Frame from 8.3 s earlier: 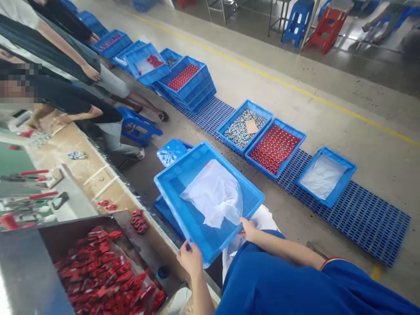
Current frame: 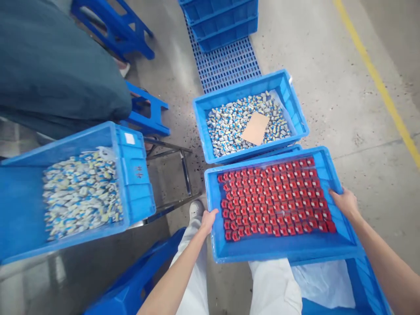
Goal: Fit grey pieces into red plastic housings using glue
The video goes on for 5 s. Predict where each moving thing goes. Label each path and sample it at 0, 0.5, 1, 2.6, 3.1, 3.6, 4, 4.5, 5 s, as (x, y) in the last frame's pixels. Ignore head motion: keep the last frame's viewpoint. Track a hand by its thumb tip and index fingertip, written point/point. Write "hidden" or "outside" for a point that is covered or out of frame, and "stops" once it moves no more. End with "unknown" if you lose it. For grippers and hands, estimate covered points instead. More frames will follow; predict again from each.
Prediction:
blue tray of red housings: (278, 205) (219, 276) (78, 245) (38, 206) (44, 211) stops
left hand: (219, 209)/(218, 210) (97, 267)/(109, 266) outside outside outside outside outside unknown

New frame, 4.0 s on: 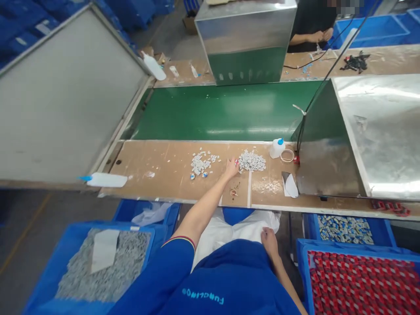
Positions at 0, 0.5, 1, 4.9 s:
red plastic housing: (236, 163) (215, 162) (254, 214) hidden
left hand: (239, 162)/(235, 158) (224, 156)/(218, 160) (263, 218)/(257, 217) (268, 200)/(271, 202)
right hand: (261, 232)/(261, 229) (258, 236)/(256, 231) (257, 231)/(261, 215) unknown

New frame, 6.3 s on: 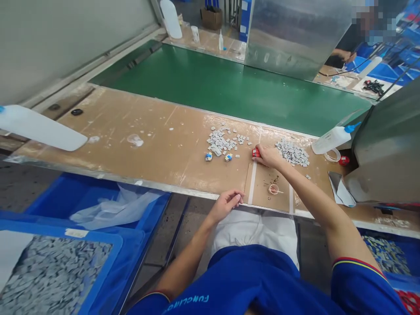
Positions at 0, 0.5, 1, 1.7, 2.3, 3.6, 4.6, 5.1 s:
red plastic housing: hidden (280, 188) (263, 201) (263, 197) (262, 198) (261, 197) (260, 205) (276, 212)
thin glue applicator stick: (278, 191) (278, 191) (278, 191) (280, 187) (279, 188) (279, 189) (297, 176) (295, 214)
left hand: (242, 196)/(244, 198) (277, 200)/(279, 176) (267, 206)/(268, 197) (267, 202)/(266, 193) (265, 203)/(264, 194) (265, 202)/(264, 191) (261, 210)/(262, 194) (279, 218)/(278, 200)
right hand: (253, 158)/(256, 151) (290, 179)/(262, 185) (286, 202)/(284, 194) (280, 187)/(279, 189) (285, 186)/(286, 191) (281, 191)/(281, 193) (298, 176)/(293, 176) (298, 216)/(296, 214)

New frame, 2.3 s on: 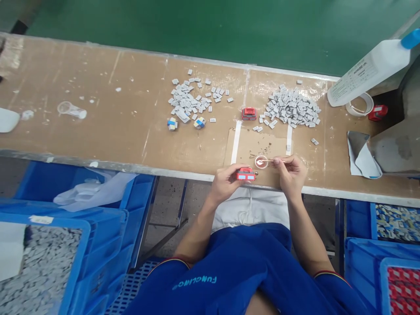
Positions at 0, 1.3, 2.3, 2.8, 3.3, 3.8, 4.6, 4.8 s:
red plastic housing: (245, 174) (243, 174) (232, 188) (258, 196) (258, 194) (254, 197) (252, 208) (252, 206)
thin glue applicator stick: (268, 161) (267, 163) (297, 143) (284, 198) (270, 198) (267, 199) (264, 208) (263, 206)
left hand: (250, 181)/(249, 169) (248, 181)/(248, 166) (233, 196)/(237, 173) (260, 205)/(263, 179) (262, 208)/(262, 180) (262, 207)/(260, 185) (257, 221)/(259, 196) (257, 222)/(258, 196)
right hand: (276, 159)/(279, 164) (270, 166)/(270, 168) (298, 143)/(291, 143) (289, 201)/(288, 197) (269, 200)/(266, 196) (266, 198)/(263, 204) (267, 212)/(262, 220) (266, 210)/(261, 217)

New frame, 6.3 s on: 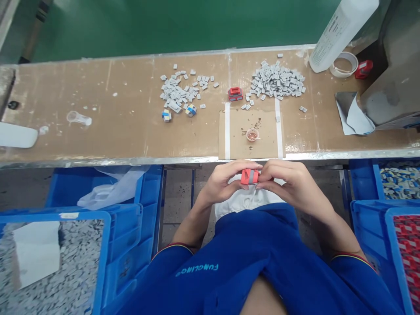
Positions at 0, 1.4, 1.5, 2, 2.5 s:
red plastic housing: (249, 177) (255, 166) (261, 160) (268, 119) (228, 76)
thin glue applicator stick: (259, 172) (268, 159) (276, 155) (284, 120) (296, 120)
left hand: (252, 190)/(260, 167) (262, 182)/(265, 155) (268, 175)/(271, 148) (268, 132)/(277, 106) (220, 66)/(230, 73)
right hand: (255, 186)/(260, 190) (264, 171)/(269, 175) (270, 164)/(275, 170) (284, 124)/(285, 131) (295, 119)/(294, 123)

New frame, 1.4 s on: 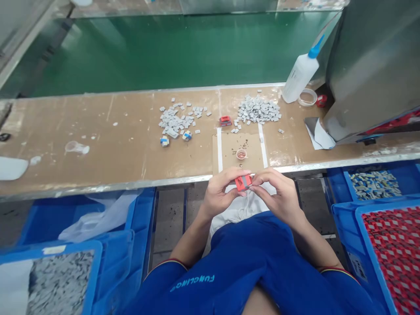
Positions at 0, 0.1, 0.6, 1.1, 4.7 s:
red plastic housing: (243, 182) (248, 177) (250, 147) (220, 121) hidden
thin glue applicator stick: (253, 176) (258, 172) (260, 148) (275, 141) hidden
left hand: (250, 194)/(251, 173) (254, 188)/(255, 168) (251, 156)/(255, 138) (214, 118)/(221, 117) (293, 156)/(298, 145)
right hand: (251, 185)/(255, 188) (255, 179)/(258, 184) (261, 151)/(261, 156) (274, 140)/(274, 144) (395, 63)/(379, 66)

